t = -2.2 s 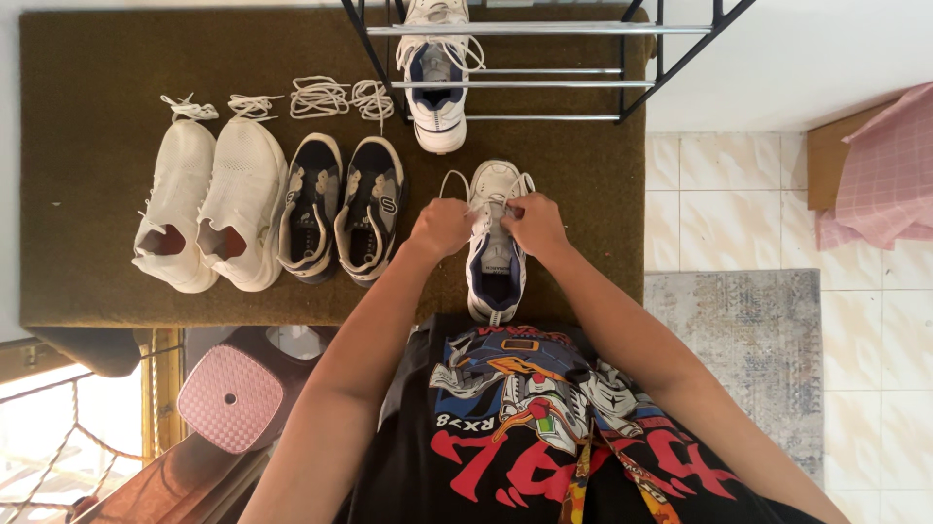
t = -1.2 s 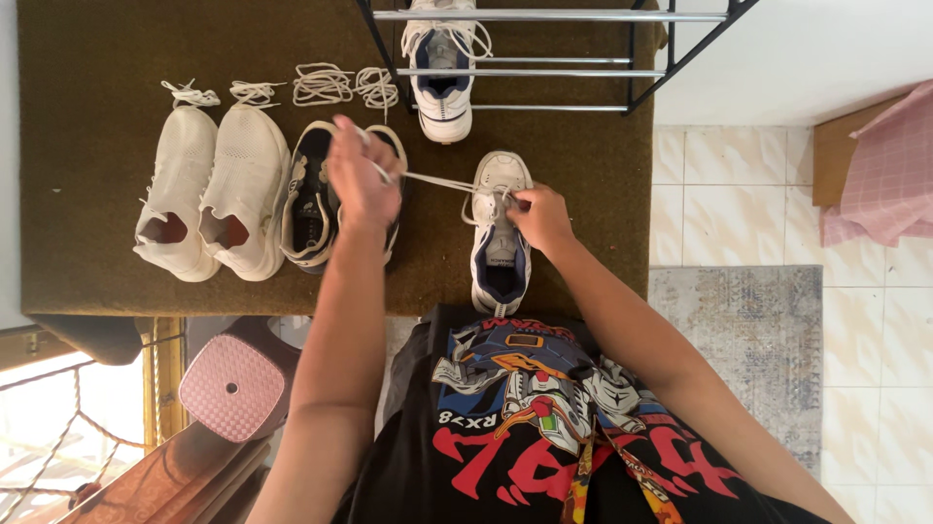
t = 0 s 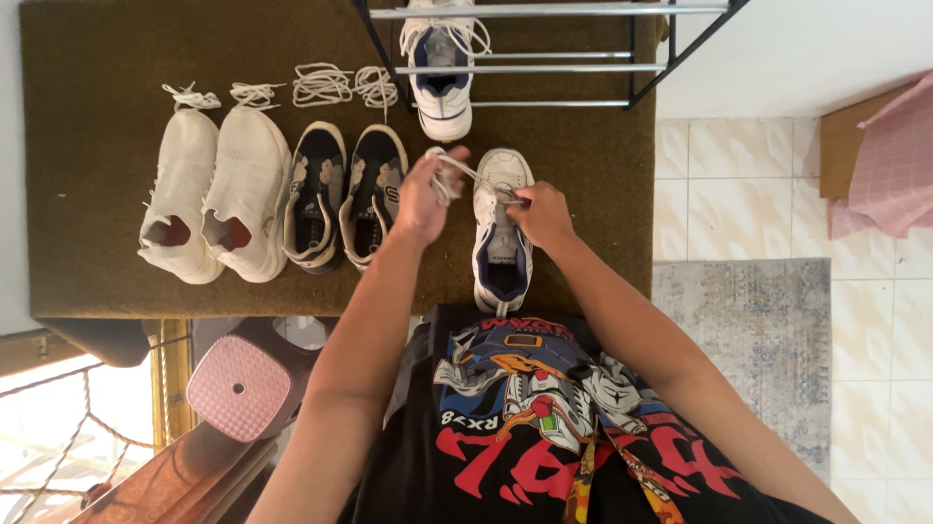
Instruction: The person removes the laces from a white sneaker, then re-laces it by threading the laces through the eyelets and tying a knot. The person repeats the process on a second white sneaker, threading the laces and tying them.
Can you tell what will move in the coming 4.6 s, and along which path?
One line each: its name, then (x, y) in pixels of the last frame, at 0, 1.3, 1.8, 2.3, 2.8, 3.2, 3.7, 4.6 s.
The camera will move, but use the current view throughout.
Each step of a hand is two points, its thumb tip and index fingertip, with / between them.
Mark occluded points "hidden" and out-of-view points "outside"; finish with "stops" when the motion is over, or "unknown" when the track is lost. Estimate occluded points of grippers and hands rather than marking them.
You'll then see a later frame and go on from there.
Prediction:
white shoelace: (449, 175) (419, 158) (465, 162) (445, 171) (496, 201) (510, 195) stops
left hand: (431, 158)/(440, 168) (409, 133)/(429, 143) (450, 142)/(465, 156) (447, 145)/(440, 149) (491, 181)/(506, 187) (495, 183)/(503, 200) (500, 183)/(507, 197) (505, 192)/(517, 180)
right hand: (510, 210)/(518, 194) (508, 210)/(517, 191) (468, 202)/(472, 194) (474, 228)/(462, 230) (499, 200)/(496, 190) (502, 201)/(503, 179) (506, 201)/(495, 204) (506, 198)/(490, 204)

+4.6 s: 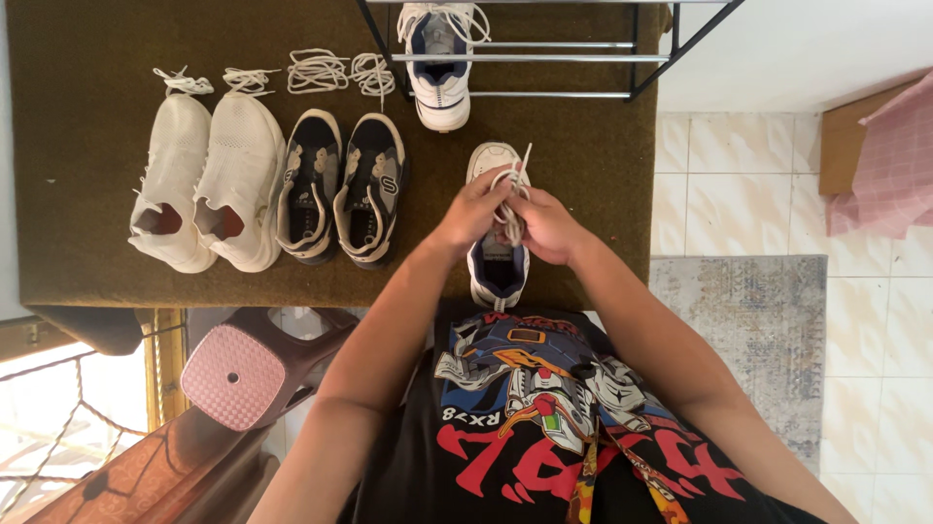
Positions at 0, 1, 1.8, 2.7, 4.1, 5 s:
white sneaker with navy lining: (497, 233) (475, 238) (324, 337) outside outside outside
white shoelace: (512, 194) (516, 229) (373, 329) (87, 383) outside outside
left hand: (506, 184)/(517, 172) (501, 243)/(477, 213) (361, 318)/(351, 296) (153, 384)/(134, 370) (128, 209)/(121, 194) (149, 210)/(144, 188)
right hand: (506, 190)/(490, 195) (507, 210)/(507, 225) (433, 262)/(432, 269) (238, 305)/(247, 309) (168, 158)/(174, 158) (183, 96)/(171, 58)

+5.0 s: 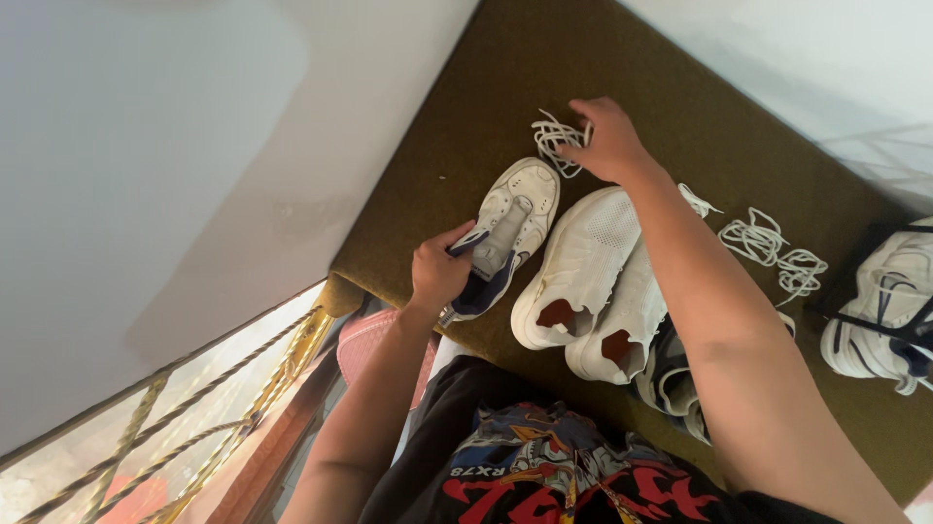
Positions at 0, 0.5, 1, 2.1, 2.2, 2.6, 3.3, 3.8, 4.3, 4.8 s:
white sneaker with navy lining: (501, 237) (504, 239) (535, 262) (436, 267) stops
white shoelace: (558, 141) (557, 142) (575, 208) stops
white sneaker with navy lining: (883, 306) (883, 306) (883, 306) (883, 306) (883, 306) (883, 306) (883, 306) (782, 267) (733, 391) (713, 443)
white shoelace: (850, 264) (850, 264) (850, 264) (850, 264) (850, 264) (850, 264) (850, 264) (850, 264) (709, 352) (689, 401)
left hand: (467, 252)/(471, 223) (472, 251)/(474, 224) (499, 265)/(500, 239) (647, 415)/(654, 365) (652, 421)/(660, 370) (644, 414)/(651, 369) (658, 387)/(672, 347) (648, 390)/(652, 356) (676, 430)/(683, 405) (664, 439)/(678, 418)
right hand: (563, 152)/(574, 104) (570, 124)/(570, 115) (600, 204)/(596, 190) (642, 422)/(656, 397) (635, 425)/(649, 399) (650, 417)/(661, 389) (699, 344)/(742, 318) (712, 303)/(742, 297) (674, 437)/(696, 429) (671, 490)/(671, 465)

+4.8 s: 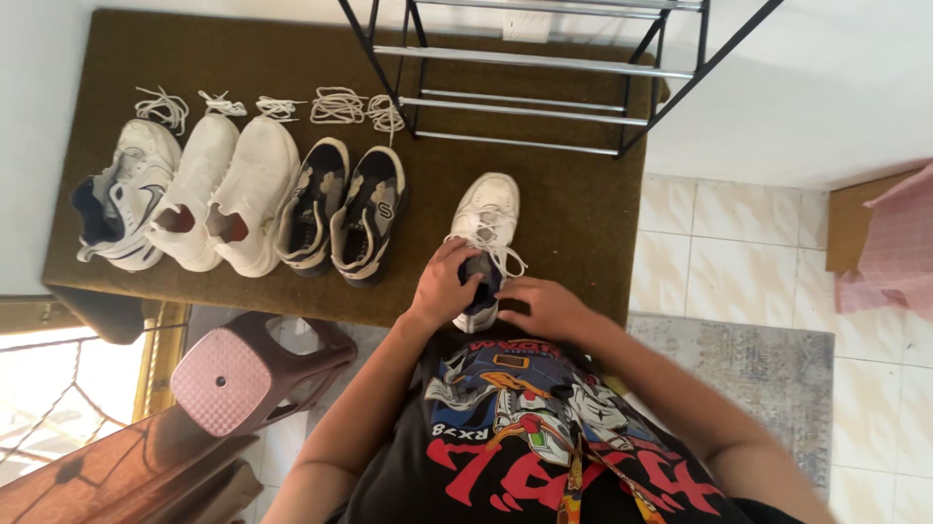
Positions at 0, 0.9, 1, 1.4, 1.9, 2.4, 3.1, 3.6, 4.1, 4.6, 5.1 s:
white shoelace: (491, 237) (484, 233) (481, 230) (477, 227) (484, 226) (500, 226) (471, 227) (442, 207) (450, 228) (468, 225) (467, 220)
left hand: (480, 278)/(478, 253) (490, 253)/(487, 245) (491, 252)/(487, 244) (491, 251)/(487, 242) (493, 249)/(489, 241) (494, 249)/(490, 243) (470, 242)/(467, 241) (377, 179)/(366, 171) (424, 225)/(424, 212) (474, 244)/(475, 246) (453, 216)/(450, 233)
right hand: (501, 318)/(498, 298) (522, 240)/(523, 241) (528, 235)/(522, 240) (519, 238)/(520, 239) (534, 236)/(530, 245) (569, 220)/(563, 223) (491, 260)/(489, 243) (494, 261)/(491, 249) (493, 255)/(494, 245) (497, 250)/(497, 237) (511, 237)/(517, 257)

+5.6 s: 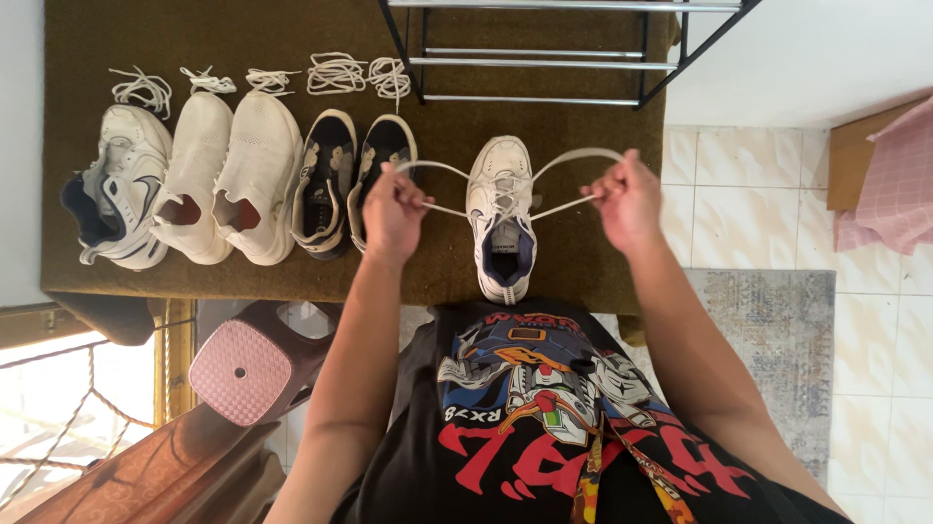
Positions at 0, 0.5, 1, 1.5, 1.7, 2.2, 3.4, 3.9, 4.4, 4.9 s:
white shoelace: (504, 196) (507, 202) (507, 198) (515, 202) (516, 202) (509, 198) (512, 202) (527, 206) stops
left hand: (383, 168)/(398, 190) (457, 238)/(454, 236) (508, 226)/(517, 211) (503, 221)/(511, 211) (505, 216)/(505, 206) (494, 237)/(484, 227) stops
right hand: (636, 150)/(623, 178) (605, 187)/(594, 189) (523, 235)/(525, 217) (537, 226)/(536, 220) (538, 219)/(533, 216) (507, 224)/(510, 219) (509, 221)/(510, 215) (622, 181)/(618, 183) (505, 225)/(501, 219) (557, 198)/(559, 190)

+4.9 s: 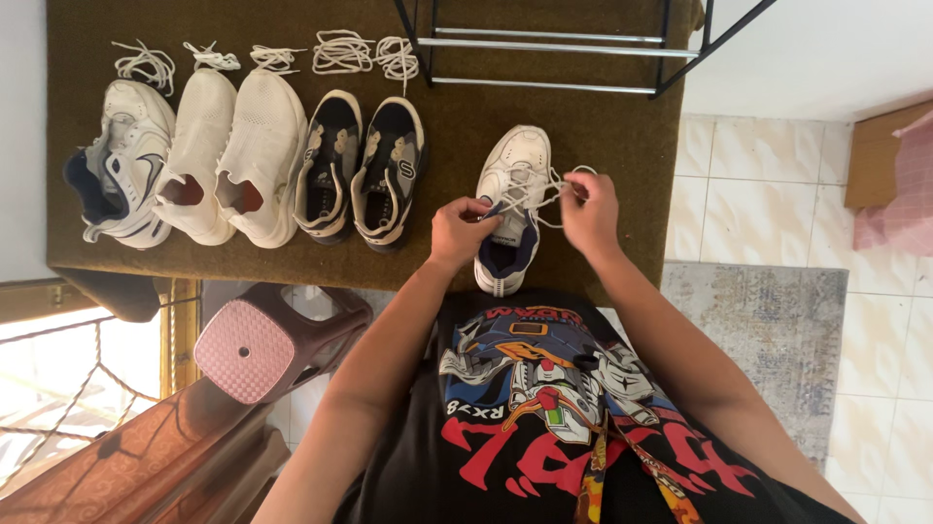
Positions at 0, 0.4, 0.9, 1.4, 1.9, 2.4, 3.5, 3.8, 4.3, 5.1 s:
left hand: (497, 220)/(488, 213) (499, 224)/(488, 218) (496, 220)/(482, 210) (501, 220)/(493, 206) (502, 222)/(498, 202) (521, 226)/(509, 220) (473, 188)/(478, 203) (514, 202)/(517, 188) (467, 194)/(475, 194) (508, 204)/(509, 200)
right hand: (564, 187)/(567, 179) (513, 226)/(512, 222) (531, 222)/(533, 206) (528, 217)/(531, 216) (583, 181)/(584, 165) (530, 225)/(537, 211) stops

